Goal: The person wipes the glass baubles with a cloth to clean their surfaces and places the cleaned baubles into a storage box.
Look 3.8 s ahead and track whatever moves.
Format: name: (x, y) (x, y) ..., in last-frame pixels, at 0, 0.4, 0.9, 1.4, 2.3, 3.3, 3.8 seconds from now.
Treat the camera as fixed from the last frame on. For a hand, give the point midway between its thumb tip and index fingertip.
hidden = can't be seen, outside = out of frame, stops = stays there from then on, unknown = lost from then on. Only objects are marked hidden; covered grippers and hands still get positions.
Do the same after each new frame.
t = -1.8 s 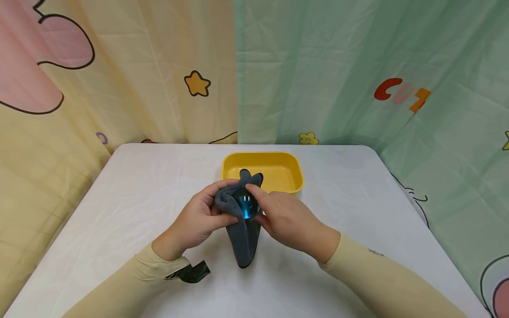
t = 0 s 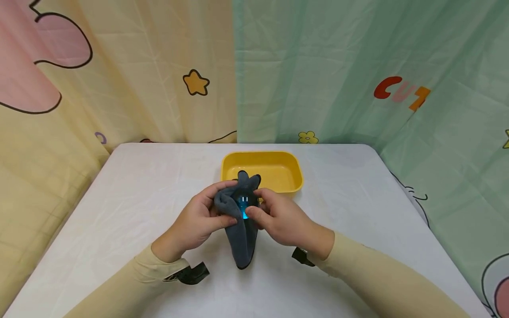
dark gray cloth: (238, 219) (234, 218) (234, 218) (231, 221) (163, 187) (191, 212) (191, 212)
blue-green glass bauble: (247, 205) (244, 206) (244, 203) (243, 205) (267, 166) (266, 173) (262, 177)
left hand: (236, 203) (233, 202) (233, 202) (231, 203) (151, 178) (201, 221) (203, 224)
right hand: (246, 204) (240, 205) (239, 205) (238, 208) (264, 169) (262, 175) (260, 179)

